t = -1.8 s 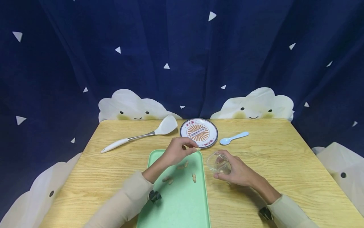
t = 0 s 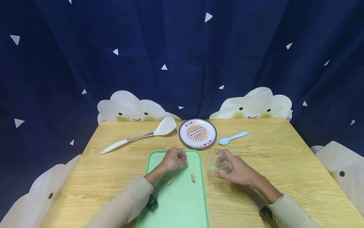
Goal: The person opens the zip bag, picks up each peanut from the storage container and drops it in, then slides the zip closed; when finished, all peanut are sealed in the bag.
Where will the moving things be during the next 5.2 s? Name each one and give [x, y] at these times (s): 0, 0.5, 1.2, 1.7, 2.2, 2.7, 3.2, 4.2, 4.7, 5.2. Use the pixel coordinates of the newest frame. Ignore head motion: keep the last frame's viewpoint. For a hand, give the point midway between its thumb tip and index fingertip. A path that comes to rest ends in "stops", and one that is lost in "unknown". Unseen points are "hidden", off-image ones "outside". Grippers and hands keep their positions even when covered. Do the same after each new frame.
peanut in shell: [185, 165] [186, 164] [188, 158] [201, 150] [213, 157] hidden hidden hidden hidden hidden
peanut in shell: [179, 168] [179, 168] [179, 168] [179, 168] [179, 168] [179, 168] [179, 168] [180, 166] [186, 155] [205, 152]
left hand: [188, 160] [188, 164] [191, 158] [203, 149] [213, 156] [201, 154] [185, 158] [182, 166] [189, 156] [206, 153]

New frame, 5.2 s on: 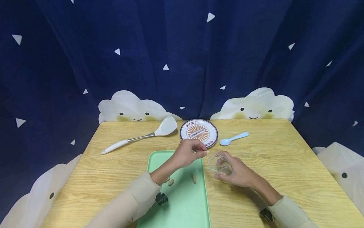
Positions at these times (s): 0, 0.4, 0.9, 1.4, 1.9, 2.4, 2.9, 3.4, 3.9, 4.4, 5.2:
peanut in shell: [206, 153] [215, 158] hidden hidden hidden hidden hidden hidden hidden hidden hidden
peanut in shell: [167, 181] [167, 181] [167, 181] [167, 181] [167, 181] [167, 179] [170, 168] [190, 154] [215, 158] hidden hidden
left hand: [208, 153] [214, 158] [204, 156] [181, 163] [169, 176] [170, 179] [173, 168] [193, 155] [216, 159] [211, 158] [197, 174]

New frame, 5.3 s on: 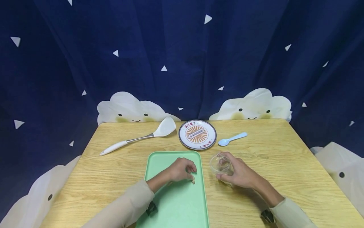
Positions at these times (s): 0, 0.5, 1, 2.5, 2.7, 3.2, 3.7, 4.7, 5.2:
peanut in shell: [193, 180] [193, 179] [195, 167] hidden hidden hidden hidden hidden hidden
peanut in shell: [169, 183] [169, 183] [169, 183] [169, 183] [169, 183] [169, 183] [171, 181] [203, 158] [218, 161]
left hand: [196, 175] [196, 179] [198, 168] [196, 161] [189, 164] [175, 178] [173, 181] [206, 159] [218, 162]

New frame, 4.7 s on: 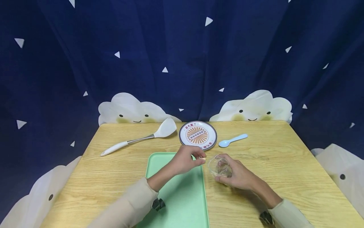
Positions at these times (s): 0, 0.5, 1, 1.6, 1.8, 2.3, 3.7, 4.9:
peanut in shell: [203, 159] [218, 162] hidden hidden hidden hidden hidden hidden
left hand: [207, 160] [218, 163] [212, 154] [215, 159] [214, 161] [215, 163] [211, 156] [214, 159]
right hand: [217, 167] [216, 168] [216, 169] [218, 170] [218, 171] [222, 170] [233, 162] [231, 161]

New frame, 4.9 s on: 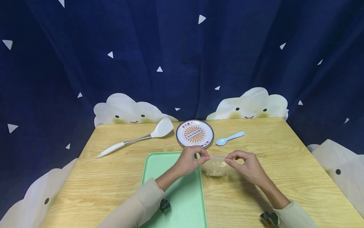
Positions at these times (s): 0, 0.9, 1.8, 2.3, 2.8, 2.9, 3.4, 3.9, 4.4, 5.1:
left hand: [210, 158] [215, 160] [219, 161] [219, 161] [217, 161] [217, 161] [215, 160] [213, 160] [208, 160] [206, 160]

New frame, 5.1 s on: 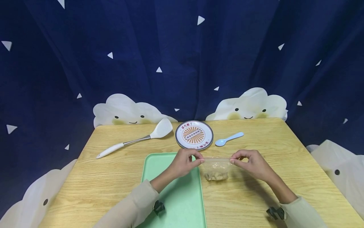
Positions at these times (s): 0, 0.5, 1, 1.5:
clear plastic zip bag: [216, 169] [219, 168] [228, 190] [221, 175]
left hand: [205, 161] [207, 161] [212, 176] [208, 162]
right hand: [232, 160] [236, 158] [245, 172] [235, 161]

